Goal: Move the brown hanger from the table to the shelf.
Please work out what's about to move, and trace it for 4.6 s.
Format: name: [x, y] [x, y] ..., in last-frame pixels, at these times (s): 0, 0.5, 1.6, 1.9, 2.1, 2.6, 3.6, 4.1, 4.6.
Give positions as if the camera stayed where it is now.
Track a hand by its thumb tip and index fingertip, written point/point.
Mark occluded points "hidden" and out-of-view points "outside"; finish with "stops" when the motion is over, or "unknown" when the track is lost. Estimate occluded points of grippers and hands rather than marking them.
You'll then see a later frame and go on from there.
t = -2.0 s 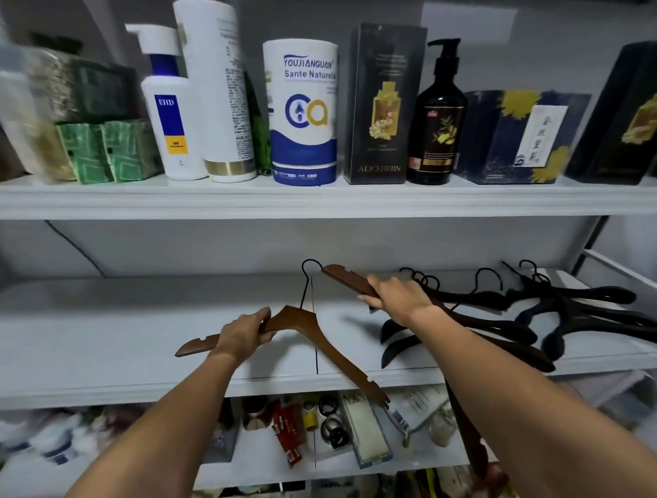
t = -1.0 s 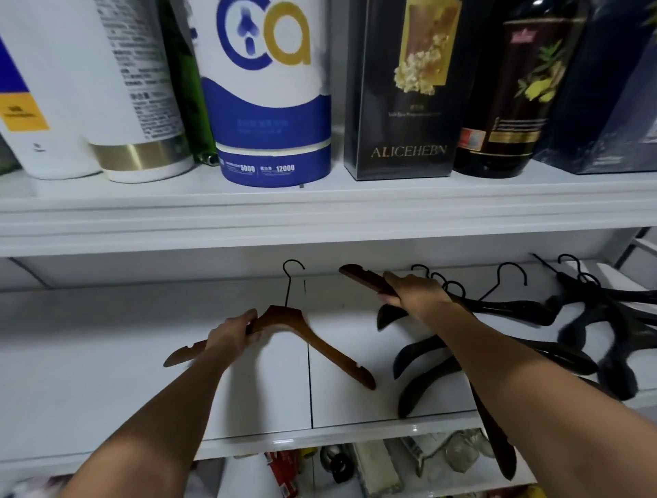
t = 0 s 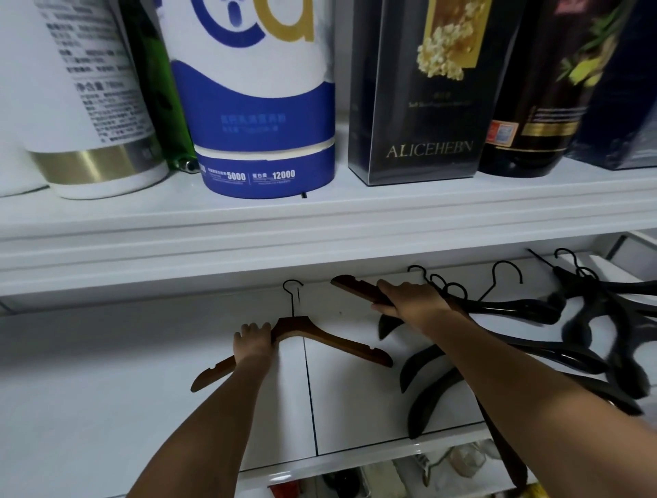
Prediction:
dark brown wooden hanger: [452, 311] [456, 314] [390, 318] [380, 321] [357, 345] [293, 329] [260, 326] [282, 357] [285, 350]
left hand: [275, 336]/[266, 327] [281, 335]/[269, 316] [284, 330]/[279, 307] [282, 328]/[275, 308] [263, 331]/[257, 318] [209, 340]/[211, 322] [164, 357]/[157, 340] [166, 342]/[164, 335] [176, 335]/[174, 330]
right hand: [372, 302]/[383, 285] [378, 309]/[386, 290] [292, 333]/[301, 307] [283, 338]/[286, 310] [295, 342]/[294, 323] [304, 387]/[280, 322] [313, 344]/[315, 332] [320, 373]/[326, 364] [320, 365]/[324, 356]

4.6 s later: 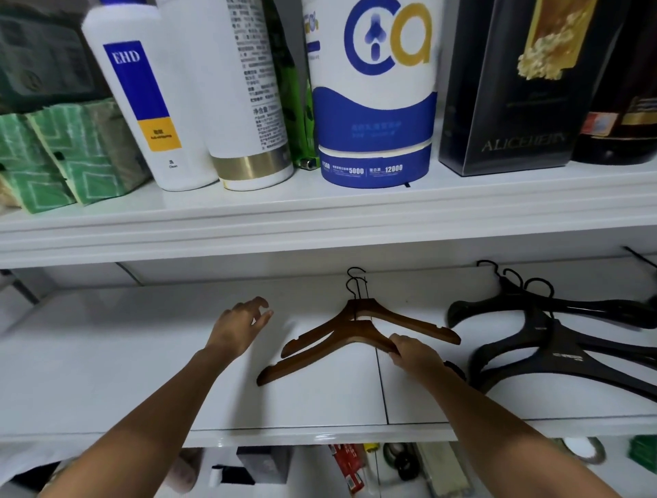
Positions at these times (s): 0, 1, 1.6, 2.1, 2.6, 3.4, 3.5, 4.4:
left hand: [270, 307]/[266, 303] [307, 315]/[303, 304] [318, 345]/[309, 323] [329, 317]/[323, 292] [429, 311]/[429, 277] unknown
right hand: [389, 347]/[392, 340] [405, 378]/[413, 351] [398, 380]/[412, 353] [406, 327]/[416, 298] [502, 324]/[521, 297] unknown

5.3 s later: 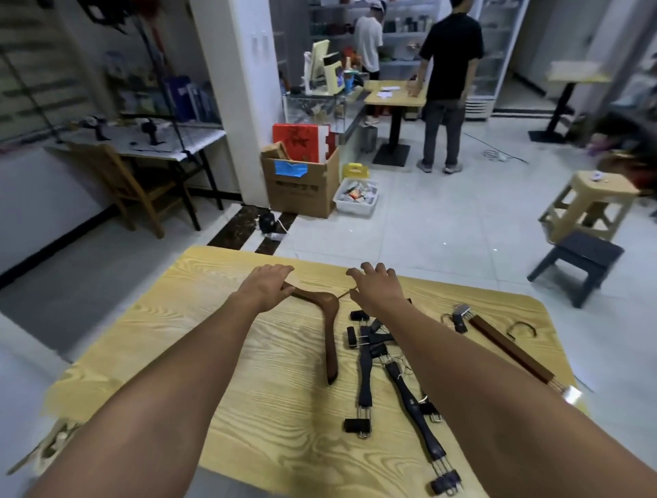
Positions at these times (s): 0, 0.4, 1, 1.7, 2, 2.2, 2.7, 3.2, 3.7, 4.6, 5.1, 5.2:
wide brown wooden hanger: [327, 303] [327, 303] [327, 303] [323, 297] [310, 296] [303, 296] [296, 320] [304, 342] [319, 362] [352, 359] [362, 361] [361, 364]
black hanger with clips: [413, 408] [413, 408] [413, 408] [413, 408] [413, 408] [413, 408] [413, 408] [413, 408] [415, 410] [434, 401] [451, 389] [448, 387]
left hand: [295, 284]/[292, 263] [307, 297]/[305, 279] [310, 300]/[309, 282] [300, 303]/[300, 298] [288, 308]/[281, 303] [276, 302]/[273, 300] [268, 326]/[261, 324] [274, 350]/[268, 349] [283, 374]/[275, 371] [297, 363]/[292, 361] [297, 357]/[292, 356] [295, 358]/[290, 357]
right hand: [351, 288]/[350, 268] [363, 294]/[364, 271] [371, 293]/[371, 276] [370, 297]/[368, 282] [379, 296]/[378, 281] [385, 305]/[385, 289] [400, 348]/[400, 325] [417, 393]/[414, 371] [438, 426]/[432, 404] [450, 420]/[457, 407] [456, 403]/[471, 411] [455, 399]/[465, 404]

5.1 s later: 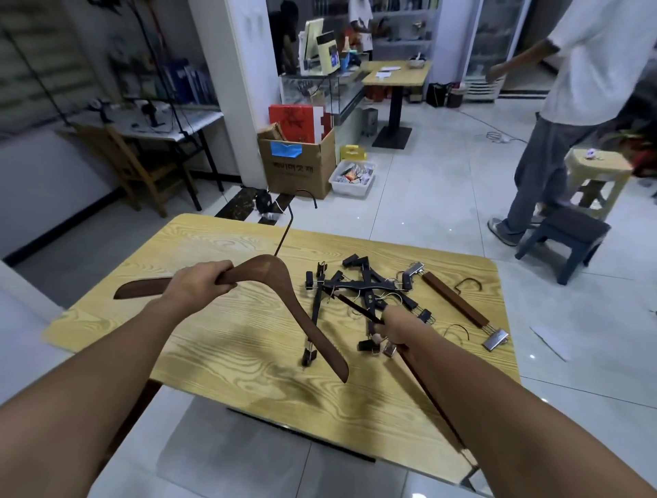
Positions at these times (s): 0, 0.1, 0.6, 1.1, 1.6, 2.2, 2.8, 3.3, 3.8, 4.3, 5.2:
wide brown wooden hanger: [268, 269] [266, 269] [259, 275] [265, 275] [247, 262] [125, 256] outside outside hidden hidden hidden
black hanger with clips: [382, 322] [381, 321] [385, 323] [382, 310] [377, 276] [317, 188] [66, 178] outside hidden hidden hidden
left hand: [234, 281]/[229, 280] [231, 281]/[227, 280] [223, 285]/[219, 285] [228, 283]/[224, 284] [209, 274]/[204, 275] [69, 286]/[66, 278] outside unknown
right hand: [378, 328]/[386, 332] [377, 325]/[385, 329] [397, 326]/[393, 328] [381, 315]/[380, 316] [377, 281]/[382, 274] [310, 195]/[329, 185] [25, 190]/[56, 170] outside unknown

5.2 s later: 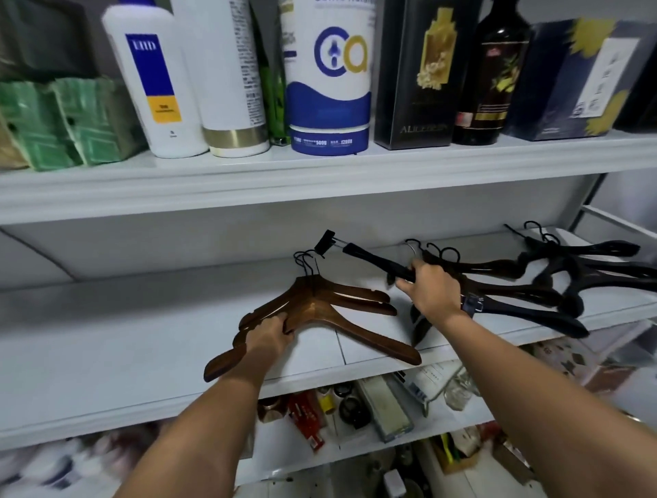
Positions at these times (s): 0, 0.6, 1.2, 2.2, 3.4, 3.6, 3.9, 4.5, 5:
black hanger with clips: [404, 272] [395, 268] [383, 267] [288, 285] [170, 312] [176, 308] [181, 305] [187, 301] [187, 301]
left hand: [292, 330]/[289, 323] [295, 326]/[292, 312] [302, 317]/[293, 307] [141, 330]/[127, 315] [89, 306]/[89, 283] [100, 299]/[99, 278] [94, 302]/[92, 282] [101, 294]/[100, 274] [151, 289]/[156, 264]
right hand: [396, 276]/[411, 268] [391, 272]/[403, 267] [376, 269]/[389, 267] [289, 291]/[300, 285] [181, 312]/[185, 308] [185, 307]/[191, 305] [203, 309]/[198, 294] [197, 298]/[199, 280] [223, 278]/[231, 258]

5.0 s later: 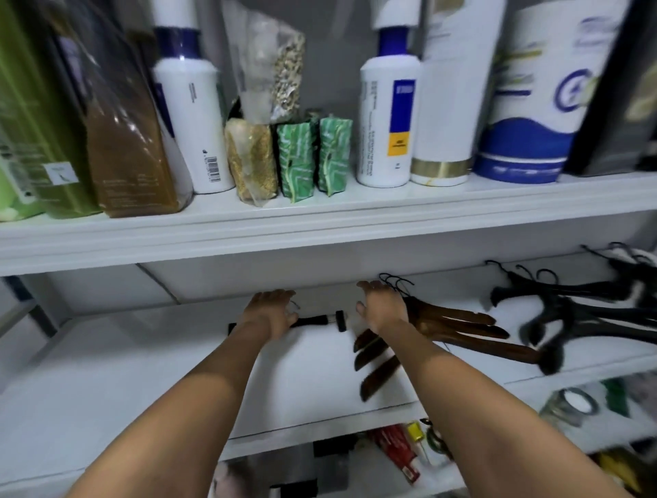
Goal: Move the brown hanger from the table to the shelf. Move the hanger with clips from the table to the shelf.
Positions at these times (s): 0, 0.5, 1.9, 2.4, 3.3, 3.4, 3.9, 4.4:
left hand: [297, 311]/[293, 286] [456, 289]/[448, 262] unknown
right hand: [358, 300]/[359, 280] [532, 286]/[531, 261] unknown

